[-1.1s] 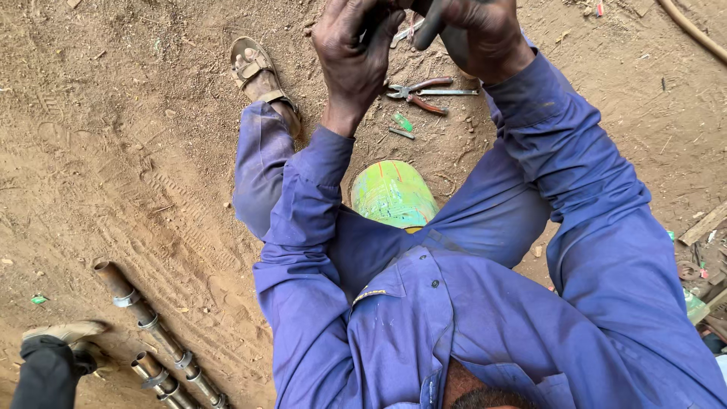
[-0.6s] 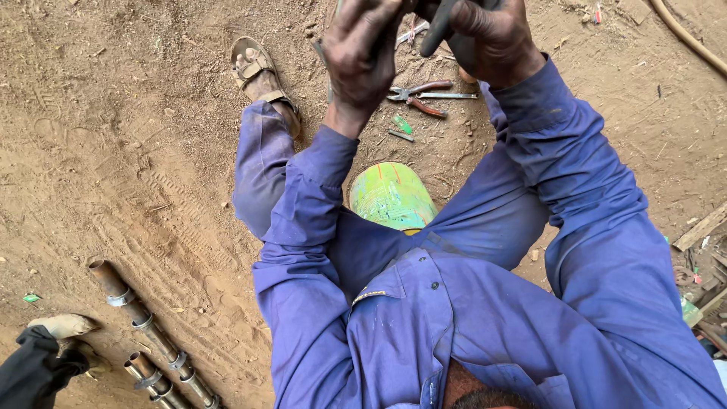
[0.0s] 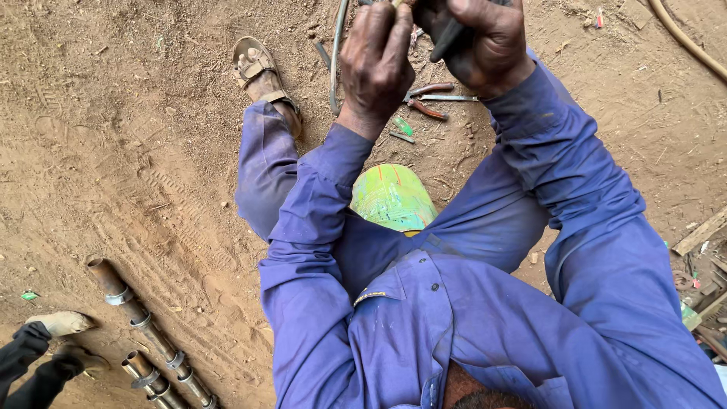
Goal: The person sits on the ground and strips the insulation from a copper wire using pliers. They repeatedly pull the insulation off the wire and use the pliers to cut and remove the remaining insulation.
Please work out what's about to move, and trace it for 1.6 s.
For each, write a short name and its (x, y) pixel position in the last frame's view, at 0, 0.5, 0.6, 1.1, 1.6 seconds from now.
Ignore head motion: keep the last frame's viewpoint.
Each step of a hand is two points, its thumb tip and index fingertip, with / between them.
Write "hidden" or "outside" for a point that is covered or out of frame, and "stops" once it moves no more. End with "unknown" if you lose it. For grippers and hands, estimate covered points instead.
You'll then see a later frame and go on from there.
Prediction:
dark-handled pliers: (450, 32) (448, 37) (449, 35) (450, 43) (439, 49)
left hand: (393, 25)/outside (402, 23)/(392, 13) (401, 20)/(391, 15) (407, 23)/(395, 11) (404, 13)/(393, 12)
right hand: outside (435, 2)/outside (437, 6)/outside (424, 16)/(424, 4) (418, 12)/(421, 8)

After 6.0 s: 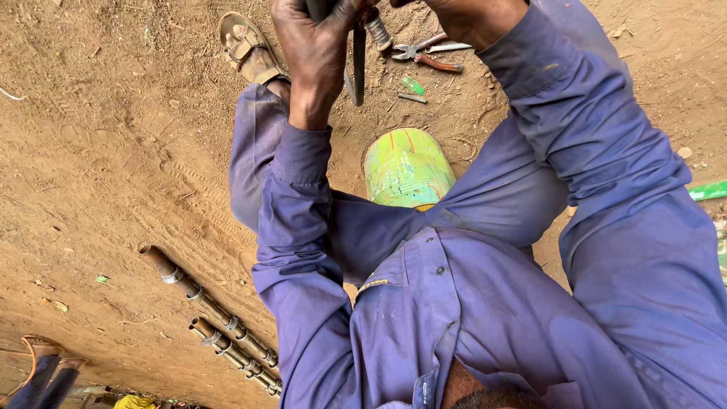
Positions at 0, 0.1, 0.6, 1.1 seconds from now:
left hand: outside/(342, 10) outside/(345, 10) outside outside/(344, 3)

